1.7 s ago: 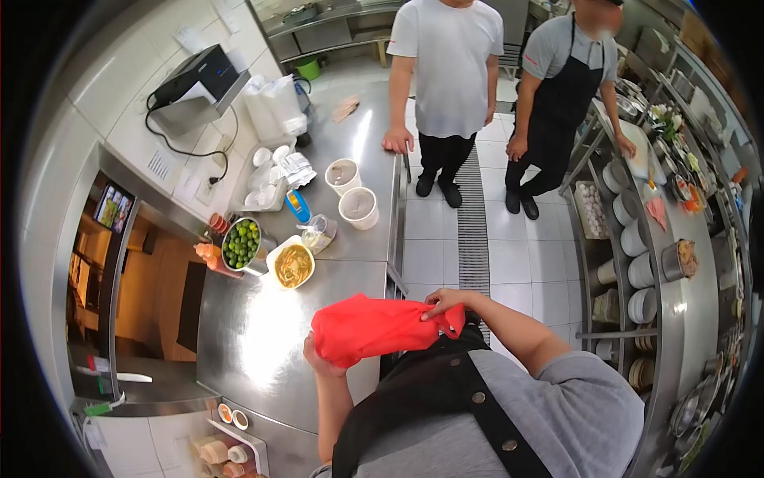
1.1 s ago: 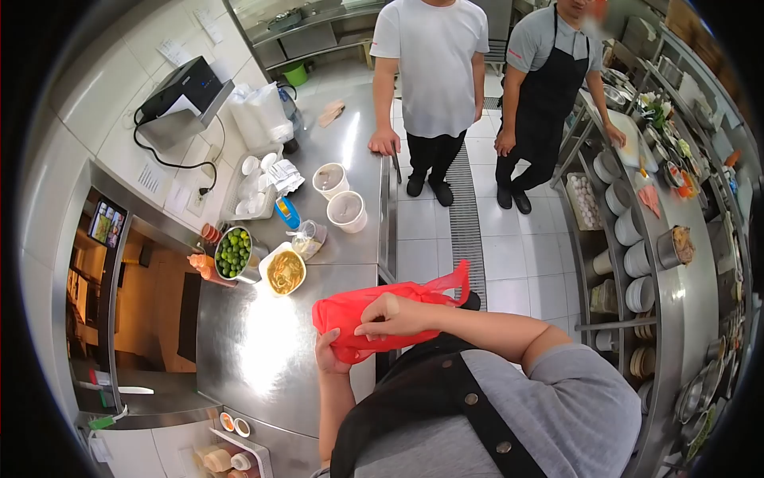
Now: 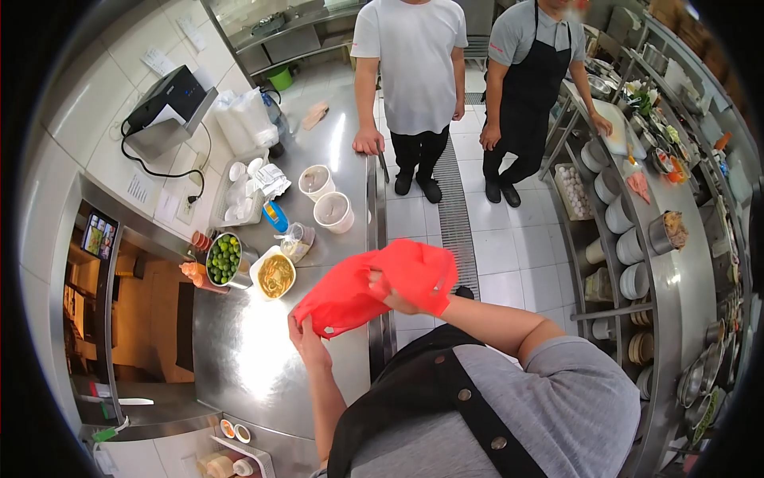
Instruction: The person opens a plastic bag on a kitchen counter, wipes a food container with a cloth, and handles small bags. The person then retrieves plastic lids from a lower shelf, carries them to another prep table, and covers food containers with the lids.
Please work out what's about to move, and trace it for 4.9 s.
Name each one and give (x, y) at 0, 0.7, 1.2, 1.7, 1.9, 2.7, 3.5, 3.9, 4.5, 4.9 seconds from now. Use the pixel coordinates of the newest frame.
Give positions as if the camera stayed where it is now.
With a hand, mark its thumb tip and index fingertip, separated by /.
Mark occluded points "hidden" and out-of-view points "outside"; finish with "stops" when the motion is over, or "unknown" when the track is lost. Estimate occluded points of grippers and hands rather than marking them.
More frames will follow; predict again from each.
red plastic bag: (376, 287) (386, 277) (374, 272) (366, 277) (368, 279) (361, 264) (345, 297) (339, 301) (330, 308) (326, 297)
left hand: (308, 314)/(305, 306) (327, 315)/(315, 308) (314, 323)/(283, 311) (351, 319)/(344, 303) (350, 321)/(349, 310) (349, 356)/(348, 341) (326, 339)/(309, 327) (329, 344)/(327, 344) (321, 351)/(318, 347) (322, 349)/(318, 342)
right hand: (375, 291)/(369, 277) (360, 299)/(359, 280) (367, 276)/(367, 256) (377, 265)/(373, 242) (396, 300)/(373, 284) (407, 224)/(406, 211) (391, 293)/(363, 269) (356, 299)/(359, 291) (345, 332)/(351, 329) (345, 297)/(327, 293)

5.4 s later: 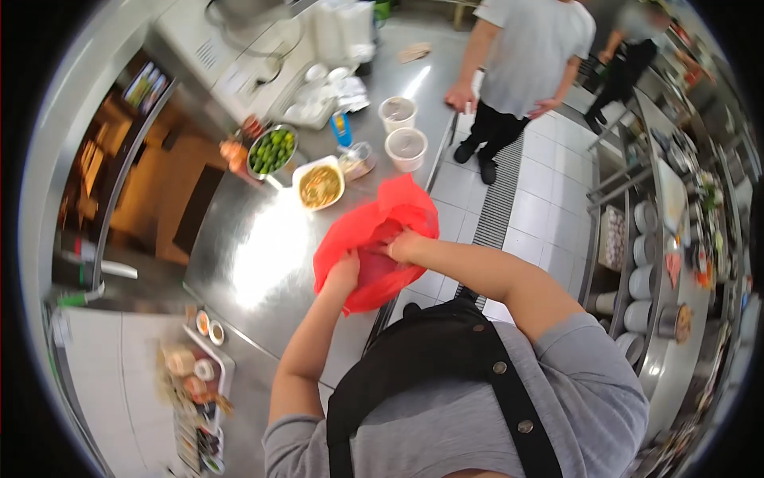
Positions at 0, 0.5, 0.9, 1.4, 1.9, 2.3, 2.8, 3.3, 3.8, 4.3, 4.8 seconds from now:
red plastic bag: (376, 245) (385, 243) (394, 237) (376, 226) (386, 213) (387, 212) (390, 209) (387, 210) (396, 200) (393, 208) (392, 206)
left hand: (353, 273)/(349, 246) (361, 275)/(363, 248) (377, 274)/(366, 233) (377, 263)/(357, 222) (387, 246)/(364, 205) (392, 237)/(359, 202) (396, 234)/(362, 198) (398, 225)/(359, 199) (408, 206)/(362, 193) (389, 208)/(362, 200) (393, 204)/(364, 201)
right hand: (403, 263)/(372, 250) (399, 264)/(389, 262) (418, 269)/(404, 257) (535, 250)/(531, 236) (522, 245)/(517, 234) (466, 194)/(460, 180) (429, 140)/(407, 114) (415, 154)/(388, 130) (403, 158)/(389, 137) stops

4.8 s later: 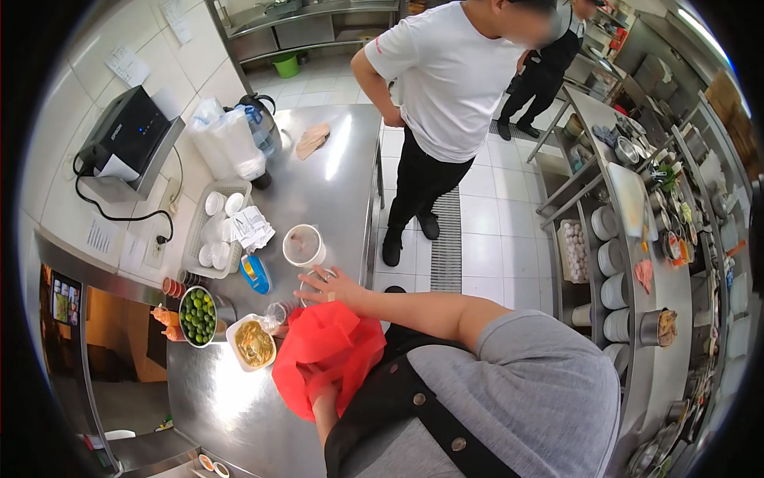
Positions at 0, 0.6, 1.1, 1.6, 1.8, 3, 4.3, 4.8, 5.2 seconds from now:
red plastic bag: (327, 356) (327, 356) (332, 349) (344, 292) (334, 256) (296, 218) (280, 163) stops
white lidded food container: (303, 246) (303, 246) (303, 246) (303, 246) (303, 246) (281, 157) (228, 177) (230, 185) (233, 186)
white lidded food container: (315, 292) (315, 292) (321, 279) (317, 218) (316, 191) (324, 160) stops
beige wiping cloth: (313, 141) (313, 141) (313, 141) (313, 141) (313, 141) (313, 141) (278, 110) (246, 165) (256, 167)
left hand: (326, 359)/(300, 355) (324, 360)/(300, 356) (342, 365)/(317, 354) (358, 308)/(345, 308) (340, 266)/(323, 256) (329, 250)/(325, 254) (208, 175)/(228, 179) (217, 184)/(230, 184) (218, 186)/(234, 185)
right hand: (321, 312)/(299, 292) (321, 307)/(301, 287) (319, 298)/(298, 273) (318, 231)/(295, 208) (314, 201)/(295, 179) (284, 164)/(276, 138) (283, 110)/(289, 112) (245, 168)/(254, 166) (259, 172)/(266, 165)

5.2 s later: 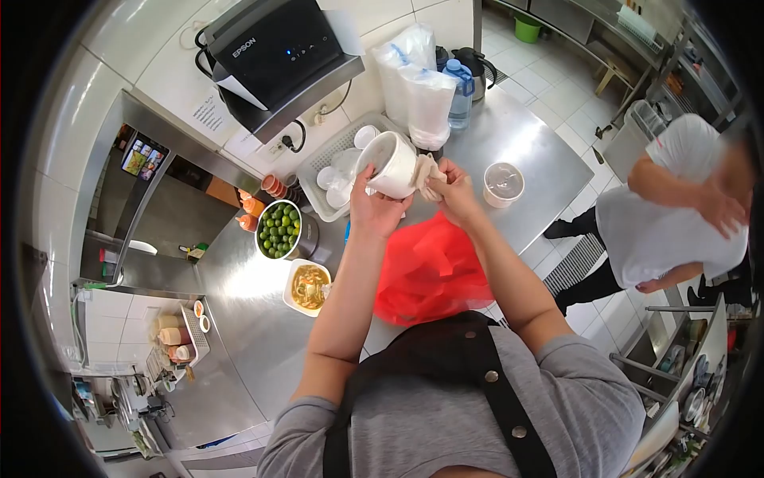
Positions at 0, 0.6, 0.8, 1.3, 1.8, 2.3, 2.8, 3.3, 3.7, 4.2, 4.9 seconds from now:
white lidded food container: (389, 165) (388, 166) (390, 159) (389, 149) (393, 153) (390, 151) (386, 156) (407, 158) (410, 159) (377, 188) (355, 187)
beige wiping cloth: (426, 174) (417, 178) (427, 168) (413, 173) (412, 156) (408, 163) (423, 180) (489, 146) stops
left hand: (368, 165)/(391, 167) (373, 166)/(387, 165) (375, 161)/(387, 160) (375, 151)/(389, 148) (384, 155)/(400, 152) (381, 153)/(399, 146) (368, 160)/(387, 164) (380, 159)/(405, 163) (384, 161)/(410, 166) (341, 164)/(384, 160) (322, 172)/(358, 159)
right hand: (427, 178)/(439, 176) (419, 180)/(420, 168) (426, 174)/(427, 161) (427, 169)/(427, 159) (421, 171)/(419, 150) (420, 181)/(412, 156) (440, 181)/(433, 162) (461, 157)/(460, 154) (436, 174)/(438, 174) (431, 195)/(430, 193) (428, 179)/(421, 150)

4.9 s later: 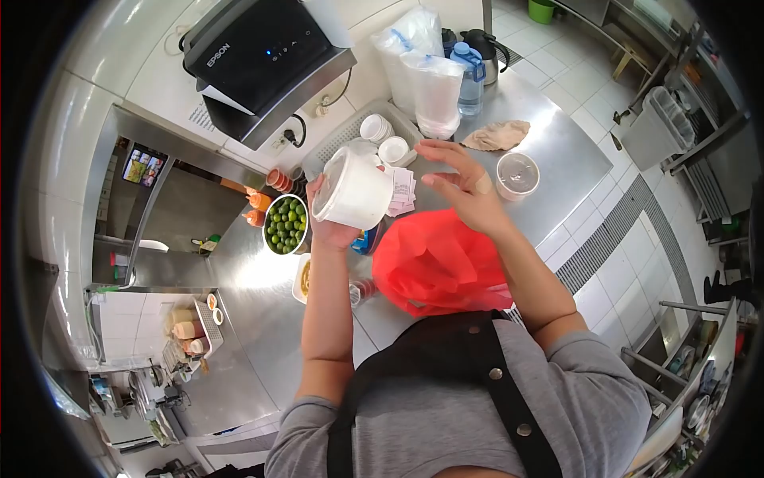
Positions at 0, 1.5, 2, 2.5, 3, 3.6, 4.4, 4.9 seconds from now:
white lidded food container: (352, 190) (442, 163) (447, 166) (447, 180) stops
white lidded food container: (517, 176) (517, 176) (517, 176) (516, 177) (535, 163) (445, 162) (418, 165) (424, 168)
left hand: (319, 173)/(357, 157) (480, 193)/(434, 168) (406, 207)/(397, 189) (373, 256)/(370, 248) (380, 255)/(380, 249) (390, 258)/(391, 248) (427, 203)/(428, 193) (426, 201)/(420, 190)
right hand: (430, 181)/(422, 150) (450, 175)/(459, 131) (446, 188)/(454, 139) (519, 193)/(503, 150) (516, 149)/(542, 140) (422, 165)/(452, 128) (397, 156)/(432, 124) (399, 155)/(436, 125)

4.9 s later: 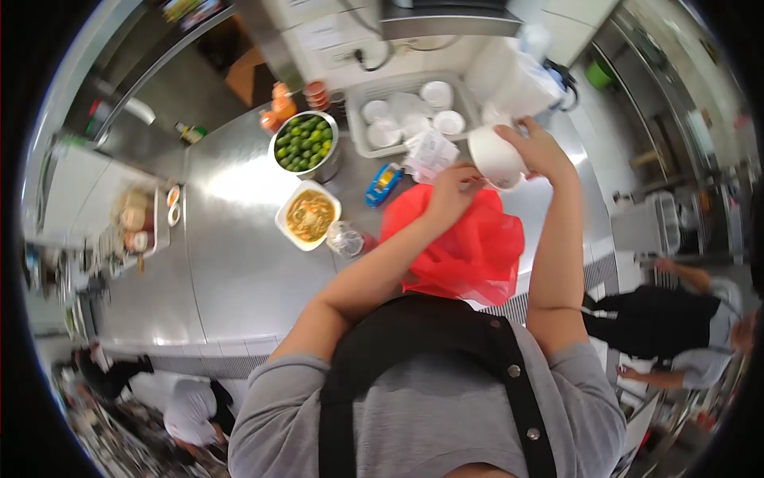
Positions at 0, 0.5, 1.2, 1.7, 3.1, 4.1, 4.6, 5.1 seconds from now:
red plastic bag: (456, 243) (456, 243) (453, 244) (457, 239) (467, 236) (457, 247) (490, 251) (468, 247)
white lidded food container: (498, 155) (513, 158) stops
left hand: (485, 184)/(485, 173) (416, 200)/(421, 193) (456, 244)/(461, 238) (431, 279)/(419, 267) (423, 157)/(422, 173) (429, 292)/(425, 274) (427, 223)/(409, 193) (397, 195)/(433, 201)
right hand: (497, 133)/(524, 126) (498, 173)/(521, 134) (504, 215)/(504, 184) (498, 266)/(500, 241) (561, 248)/(560, 254) (520, 231)/(516, 221) (560, 254)/(549, 238) (552, 240)/(540, 229)

